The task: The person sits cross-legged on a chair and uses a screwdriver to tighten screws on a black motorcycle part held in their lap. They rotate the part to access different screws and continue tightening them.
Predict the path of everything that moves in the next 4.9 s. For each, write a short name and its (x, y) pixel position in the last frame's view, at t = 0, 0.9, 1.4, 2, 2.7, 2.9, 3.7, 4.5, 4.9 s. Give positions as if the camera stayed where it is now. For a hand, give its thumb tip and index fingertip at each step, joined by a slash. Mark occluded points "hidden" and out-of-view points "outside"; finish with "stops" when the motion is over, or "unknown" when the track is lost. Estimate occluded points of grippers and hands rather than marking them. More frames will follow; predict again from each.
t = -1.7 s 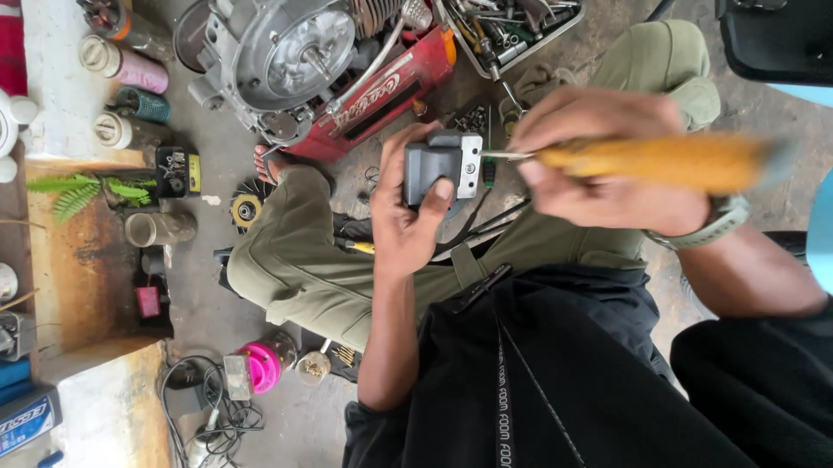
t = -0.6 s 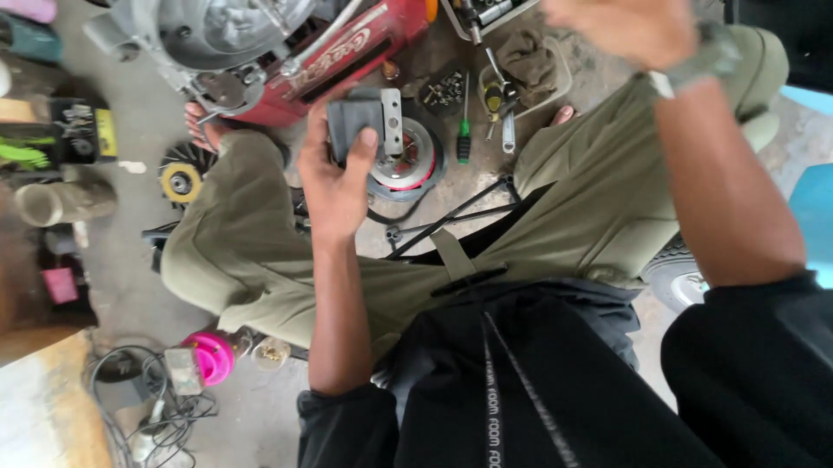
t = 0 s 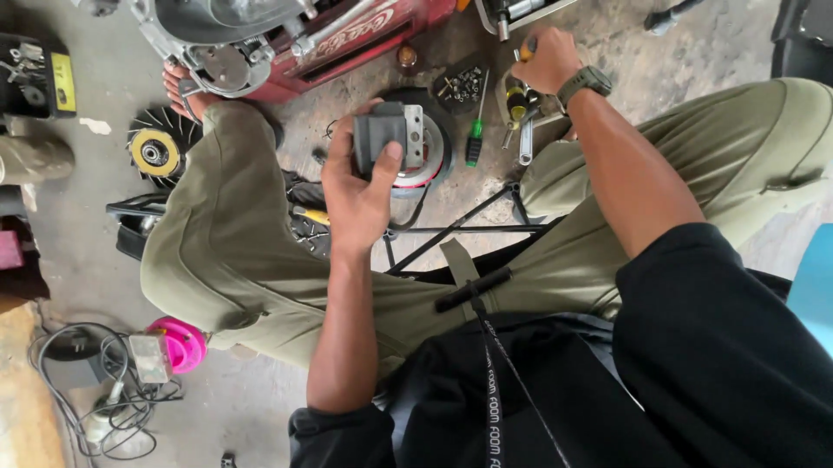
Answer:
black ignition coil with cable: (387, 140) (409, 151) (387, 151) (376, 152) (382, 148) (378, 149) (481, 170) (480, 177) (489, 174)
long black and yellow screwdriver: hidden hidden hidden (594, 148) (547, 188) (529, 202) (631, 184) (618, 197) (654, 179)
left hand: (393, 144)/(379, 109) (417, 160)/(402, 127) (397, 160)/(387, 121) (382, 163)/(373, 121) (390, 162)/(372, 117) (387, 162)/(366, 112) (492, 182)/(475, 145) (488, 186)/(478, 151) (495, 182)/(488, 145)
right hand: (517, 61)/(524, 52) (503, 134)/(532, 120) unknown

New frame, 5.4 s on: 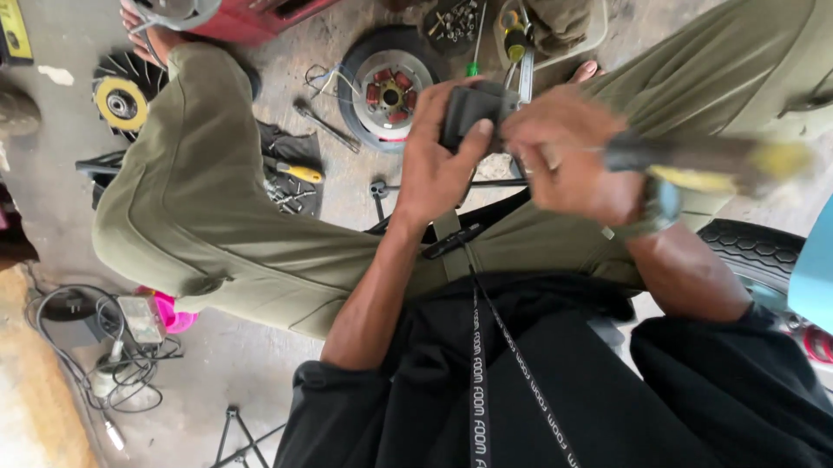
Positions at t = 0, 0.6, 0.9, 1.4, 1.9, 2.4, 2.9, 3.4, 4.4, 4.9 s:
black ignition coil with cable: (475, 114) (474, 121) (470, 119) (466, 117) (456, 103) (461, 115) (481, 162) (486, 161) (489, 163) (483, 158)
long black and yellow screwdriver: (625, 152) (651, 124) (649, 133) (641, 162) (790, 92) (792, 8) outside outside outside (801, 272)
left hand: (485, 126)/(479, 83) (479, 132)/(474, 85) (477, 128)/(467, 86) (475, 123)/(463, 79) (461, 118)/(454, 58) (476, 144)/(456, 67) (463, 152)/(477, 145) (446, 188)/(450, 188) (452, 201)/(460, 202) (453, 202)/(452, 193)
right hand: (528, 121)/(518, 126) (524, 111)/(516, 111) (518, 116)/(513, 113) (517, 126)/(513, 118) (618, 71)/(616, 69) (635, 45)/(621, 47) (659, 61)/(638, 57) (702, 122)/(678, 113) (630, 230)/(604, 206) (597, 197)/(606, 196)

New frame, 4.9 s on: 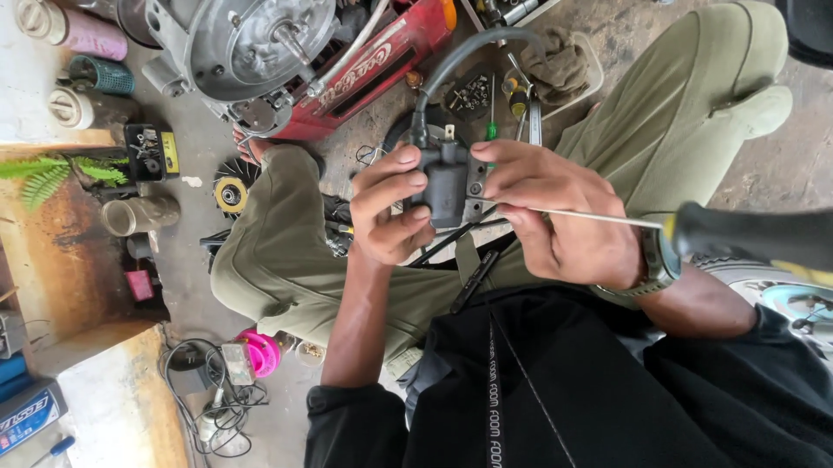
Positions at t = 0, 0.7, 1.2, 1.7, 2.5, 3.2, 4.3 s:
black ignition coil with cable: (448, 186) (450, 184) (449, 185) (452, 178) (438, 197) (425, 193) (354, 126)
long black and yellow screwdriver: (666, 227) (661, 234) (681, 290) (712, 249) (765, 176) (760, 95) (669, 1)
left hand: (435, 220)/(425, 211) (435, 224)/(430, 211) (442, 215)/(424, 212) (433, 201)/(428, 204) (431, 212)/(407, 227) (432, 215)/(390, 221) (377, 145)/(321, 126)
right hand: (516, 198)/(514, 194) (526, 184)/(520, 184) (534, 211)/(526, 202) (566, 173)/(551, 167) (575, 180)/(580, 171) (607, 132)/(601, 134) (576, 46)/(568, 42)

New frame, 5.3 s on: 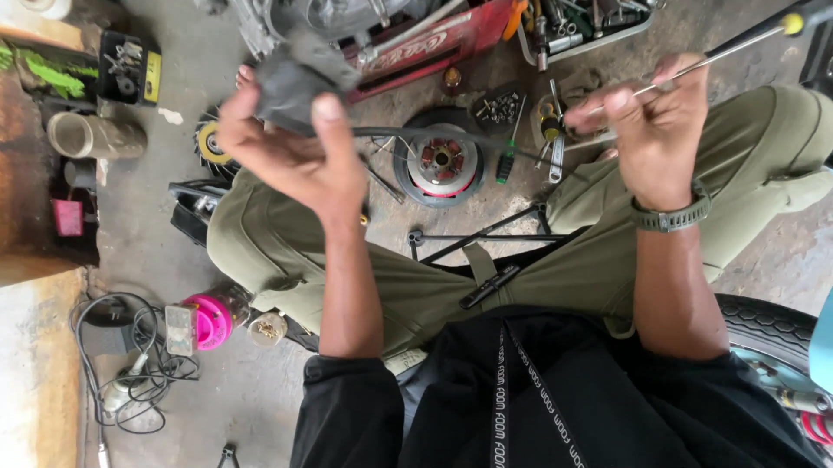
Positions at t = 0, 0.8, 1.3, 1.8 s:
black ignition coil with cable: (302, 83) (346, 98) (508, 100) hidden
long black and yellow screwdriver: (761, 35) (747, 19) (625, 30) hidden
left hand: (328, 105)/(254, 101) (372, 115)/(308, 119) (542, 108)/(478, 99) (560, 87)/(579, 87)
right hand: (613, 93)/(651, 80) (622, 72)/(661, 88) (575, 55)/(577, 72) outside

